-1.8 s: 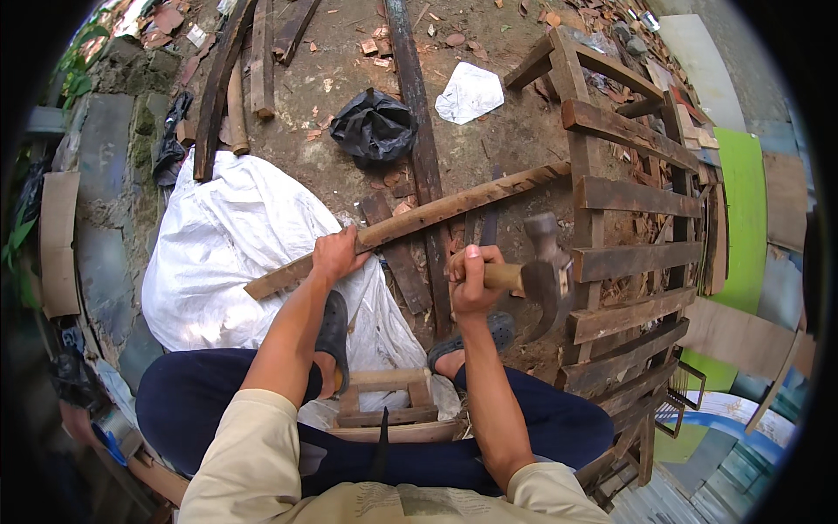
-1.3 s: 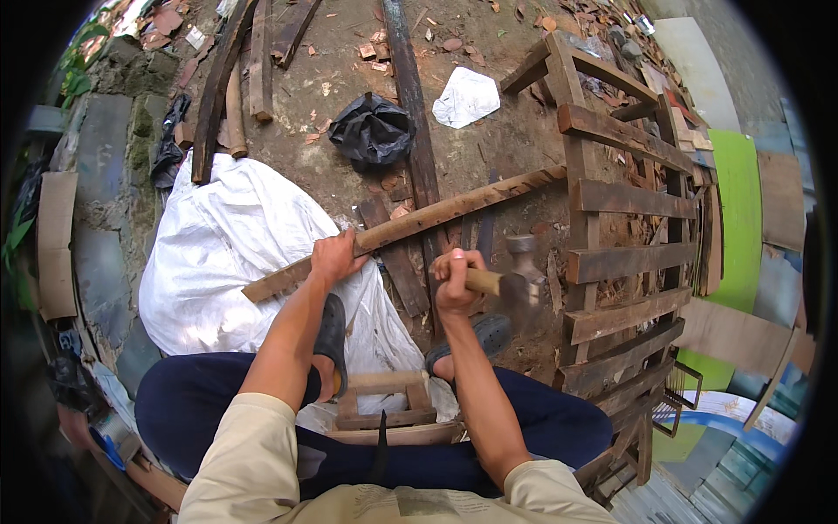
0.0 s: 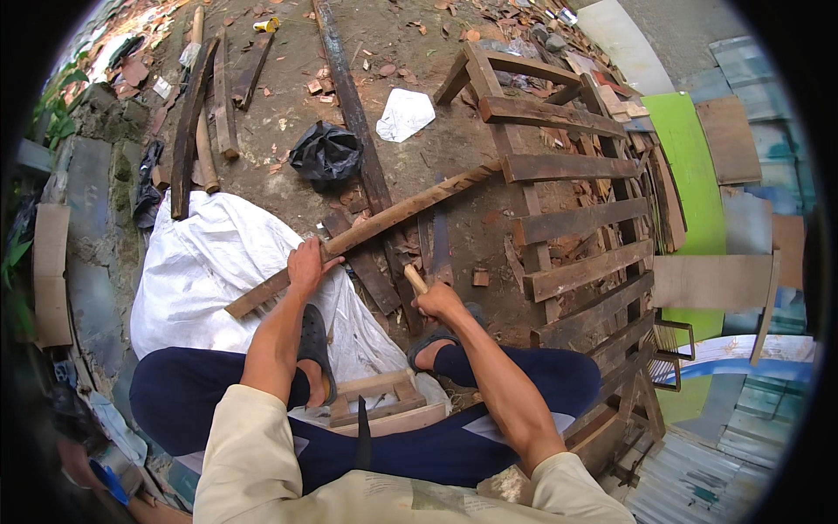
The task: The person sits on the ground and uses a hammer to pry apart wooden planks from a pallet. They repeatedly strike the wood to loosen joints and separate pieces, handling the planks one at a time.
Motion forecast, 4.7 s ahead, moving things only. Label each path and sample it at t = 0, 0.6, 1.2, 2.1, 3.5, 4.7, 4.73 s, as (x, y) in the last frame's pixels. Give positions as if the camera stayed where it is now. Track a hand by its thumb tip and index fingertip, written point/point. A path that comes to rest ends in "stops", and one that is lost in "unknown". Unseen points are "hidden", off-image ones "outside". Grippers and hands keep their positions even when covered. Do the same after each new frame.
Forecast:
claw hammer with wooden handle: (414, 276) (447, 322) (436, 315) (443, 321) (453, 306) (451, 324) (450, 324)
long wooden plank: (371, 228) (386, 224) (361, 243) stops
short dark wooden block: (365, 266) (365, 266) (365, 266) (366, 263) (342, 251) (354, 273) (352, 268)
left hand: (344, 261)/(318, 245) (317, 255)/(303, 273) (323, 288)/(319, 253) (372, 290)/(353, 277) (344, 292)/(322, 261) (342, 309)/(328, 274) (342, 307)/(327, 273)
right hand: (419, 303)/(429, 308) (453, 350)/(469, 338) (453, 340)/(460, 329) (456, 342)/(465, 334) (460, 331)/(473, 325) (458, 346)/(472, 338) (457, 347)/(471, 339)

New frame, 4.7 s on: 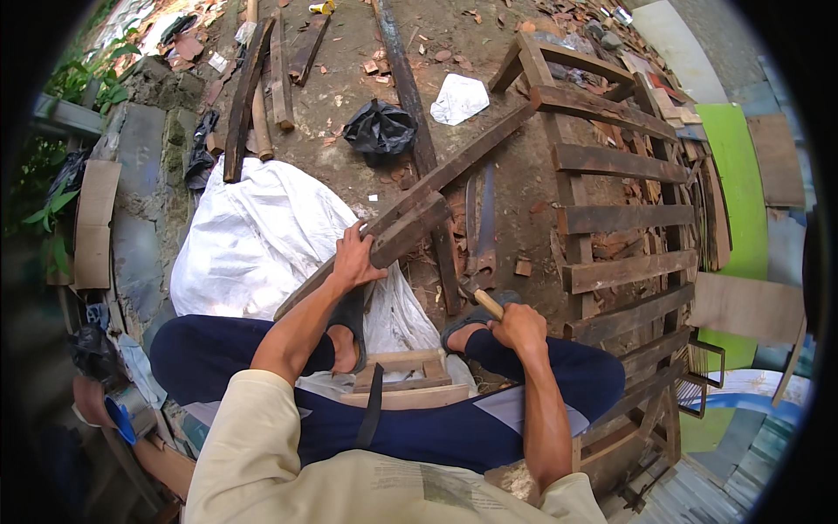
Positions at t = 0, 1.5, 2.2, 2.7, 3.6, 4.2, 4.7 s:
claw hammer with wooden handle: (486, 301) (485, 299) (481, 303) (484, 308) (471, 259) (455, 220) (464, 217)
short dark wooden block: (397, 238) (388, 239) (389, 236) (396, 245) (375, 219) (388, 236) (395, 223)
left hand: (383, 275)/(371, 240) (377, 224)/(377, 201) (400, 242)/(402, 222) (385, 268)/(381, 230) (384, 239)/(351, 229) (404, 238)/(372, 241) (421, 237)/(376, 226)
right hand: (490, 325)/(505, 320) (493, 323)/(504, 319) (488, 328)/(504, 321) (494, 335)/(510, 324) (481, 292)/(502, 276) (463, 263)/(492, 256) (464, 251)/(491, 241)

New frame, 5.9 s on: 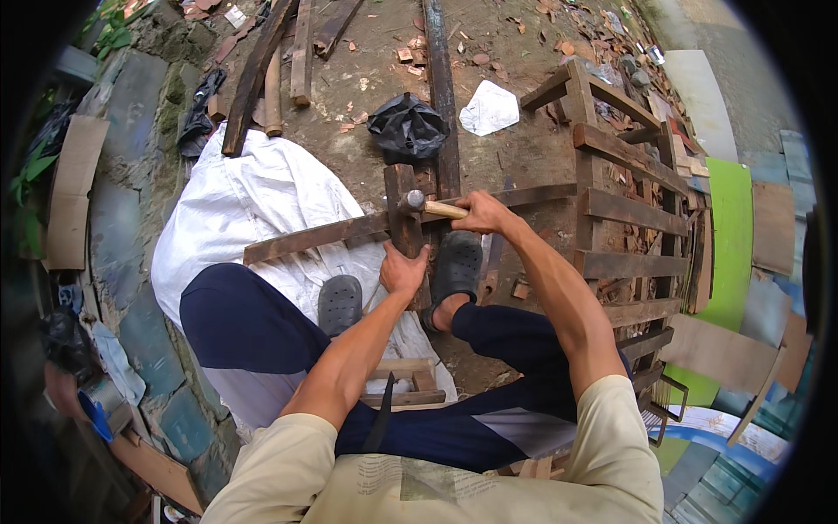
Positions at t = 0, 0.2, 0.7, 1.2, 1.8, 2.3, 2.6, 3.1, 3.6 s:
claw hammer with wooden handle: (439, 208) (441, 213) (445, 214) (440, 218) (439, 230) (434, 214) (440, 208) (438, 206) (433, 208)
right hand: (455, 225)/(462, 216) (460, 228)/(463, 217) (462, 226)/(466, 214) (461, 225)/(467, 217) (463, 233)/(469, 225) (456, 221)/(468, 211) (449, 220)/(481, 212) (447, 211)/(482, 209) (439, 212)/(477, 205)

